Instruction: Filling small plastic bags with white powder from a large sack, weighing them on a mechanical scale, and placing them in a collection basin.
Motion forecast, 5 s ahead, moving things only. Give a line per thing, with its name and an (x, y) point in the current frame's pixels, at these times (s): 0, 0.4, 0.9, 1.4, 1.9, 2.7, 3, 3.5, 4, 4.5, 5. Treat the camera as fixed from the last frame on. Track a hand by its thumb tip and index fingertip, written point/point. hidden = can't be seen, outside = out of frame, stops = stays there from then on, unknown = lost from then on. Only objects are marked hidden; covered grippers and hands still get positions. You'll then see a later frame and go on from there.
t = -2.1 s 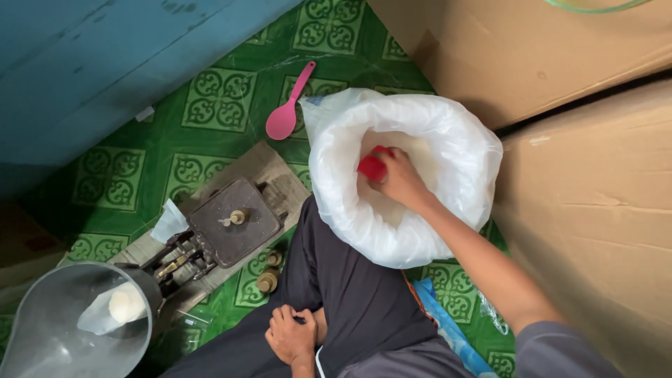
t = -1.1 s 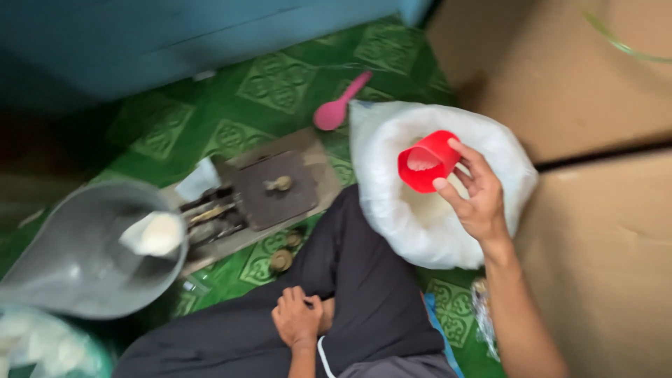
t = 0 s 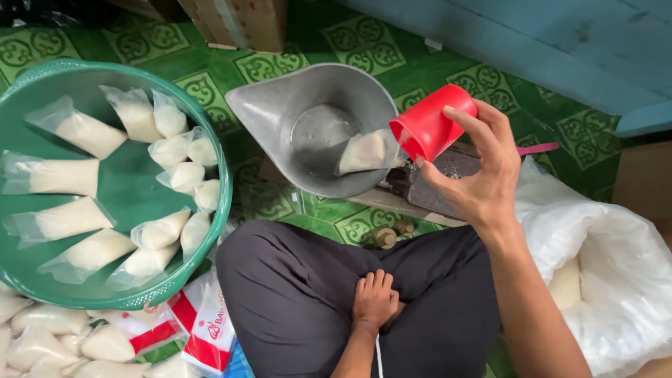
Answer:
red plastic cup: (433, 124) (433, 122) (430, 122) (427, 122) (426, 121) (424, 122) (424, 121) (434, 122) (427, 122) (433, 119) (533, 191)
right hand: (426, 167)/(448, 111) (424, 164)/(447, 109) (419, 162)/(443, 110) (421, 167)/(438, 112) (420, 166)/(437, 111) (418, 166)/(432, 116) (418, 165)/(431, 115) (432, 154)/(461, 105) (416, 162)/(437, 114) (420, 157)/(449, 108) (544, 224)/(576, 178)

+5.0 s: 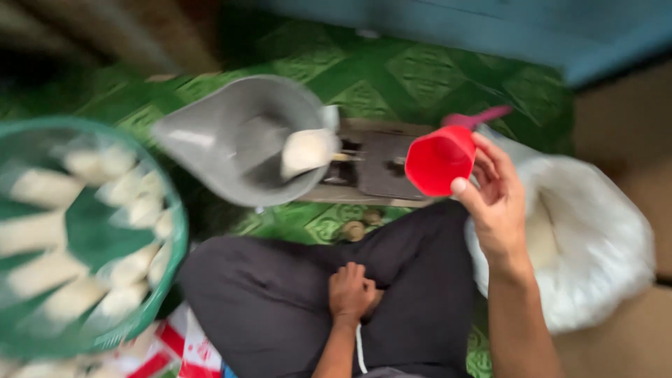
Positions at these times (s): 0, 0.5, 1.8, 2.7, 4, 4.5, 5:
red plastic cup: (441, 160) (601, 233) (609, 245) (455, 131) (327, 123) (333, 121) (343, 121)
right hand: (455, 189)/(475, 139) (584, 248)/(627, 227) (606, 263)/(630, 244) (462, 166)/(492, 107) (339, 166)/(329, 111) (339, 162)/(339, 104) (350, 155)/(358, 100)

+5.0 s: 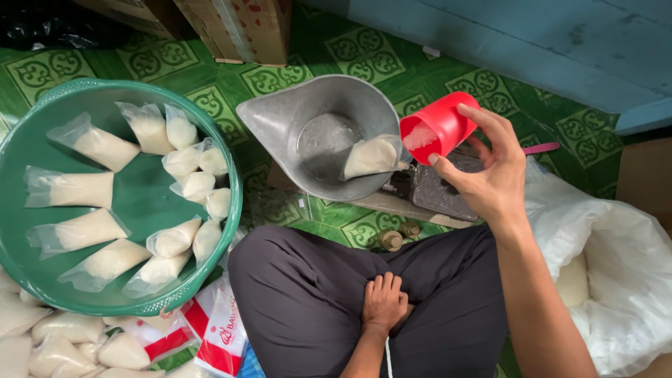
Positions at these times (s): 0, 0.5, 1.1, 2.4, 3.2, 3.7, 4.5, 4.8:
right hand: (437, 162)/(461, 111) (440, 162)/(463, 111) (429, 167)/(447, 116) (438, 162)/(464, 112) (437, 163)/(463, 113) (436, 163)/(461, 113) (424, 163)/(447, 113) (430, 161)/(454, 110)

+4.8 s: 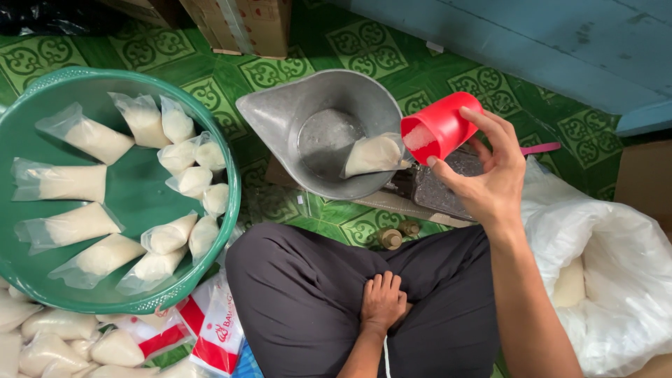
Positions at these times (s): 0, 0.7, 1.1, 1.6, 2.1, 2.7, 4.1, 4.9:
red plastic cup: (441, 128) (442, 128) (441, 128) (437, 128) (441, 126) (440, 127) (441, 130) (464, 139)
right hand: (436, 164)/(462, 112) (436, 164)/(463, 113) (435, 164)/(461, 113) (428, 165)/(453, 115) (433, 163)/(462, 113) (429, 163)/(456, 115) (437, 165)/(464, 114) (460, 172)/(494, 122)

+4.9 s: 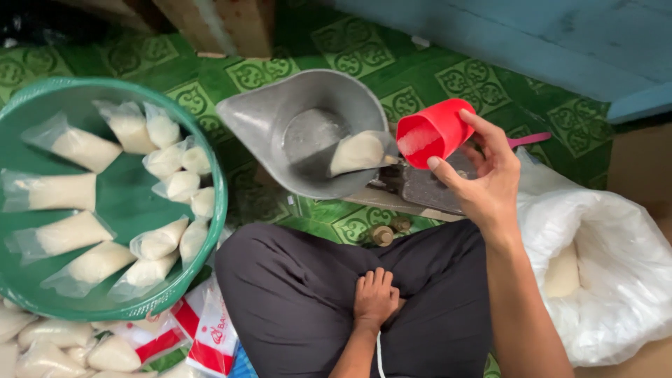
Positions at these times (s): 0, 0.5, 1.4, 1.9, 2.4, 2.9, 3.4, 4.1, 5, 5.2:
red plastic cup: (435, 133) (588, 216) (546, 249) (565, 280) (565, 280) (565, 280) (565, 280) (565, 280) hidden hidden
small clear bag of white powder: (359, 152) (359, 152) (359, 152) (359, 152) (379, 171) (377, 168) (377, 166) (398, 183) (233, 353) (227, 350)
left hand: (387, 285)/(386, 280) (389, 289)/(386, 282) (422, 269)/(416, 268) (436, 278)/(437, 266) (406, 206)/(407, 180) (391, 187)/(389, 184) (387, 189)/(385, 185) (398, 240)/(397, 227) outside outside
right hand: (434, 166)/(463, 116) (591, 251)/(635, 210) (542, 267)/(556, 243) (596, 323)/(622, 317) (457, 312)/(459, 314) (448, 303)/(451, 308) (446, 303)/(450, 307) (434, 286)/(436, 265) outside outside

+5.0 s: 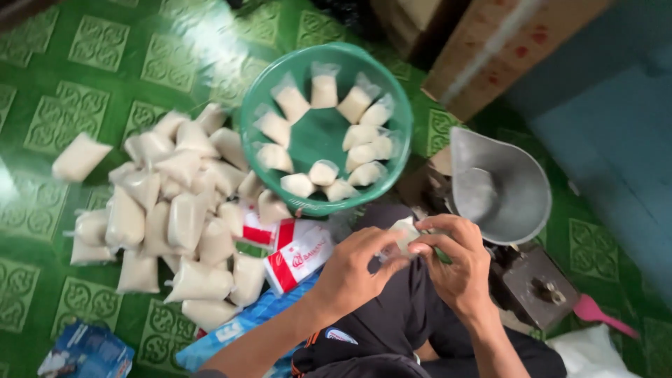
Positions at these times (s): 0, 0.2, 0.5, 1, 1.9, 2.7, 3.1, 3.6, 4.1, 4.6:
small clear bag of white powder: (402, 237) (379, 236) (326, 159) (293, 137) (292, 155) stops
red-and-white pack of empty plastic bags: (300, 255) (300, 255) (300, 255) (300, 255) (300, 255) (301, 248) (303, 276) (339, 326) (341, 334) (341, 332)
left hand: (404, 262)/(403, 236) (357, 226)/(371, 218) (301, 157)/(311, 150) (285, 135)/(285, 132) (261, 150)/(258, 142) (315, 264)/(298, 225) (317, 285)/(279, 273) (332, 348)/(316, 316) (348, 327)/(319, 330) (350, 315)/(316, 302)
right hand: (410, 245)/(415, 245) (381, 230)/(380, 225) (363, 262)/(364, 238) (363, 256)/(366, 237) (358, 252)/(361, 231) (357, 264)/(357, 243) (367, 277)/(361, 260) (357, 375)/(359, 353) (365, 345)/(373, 327) (360, 345)/(369, 332)

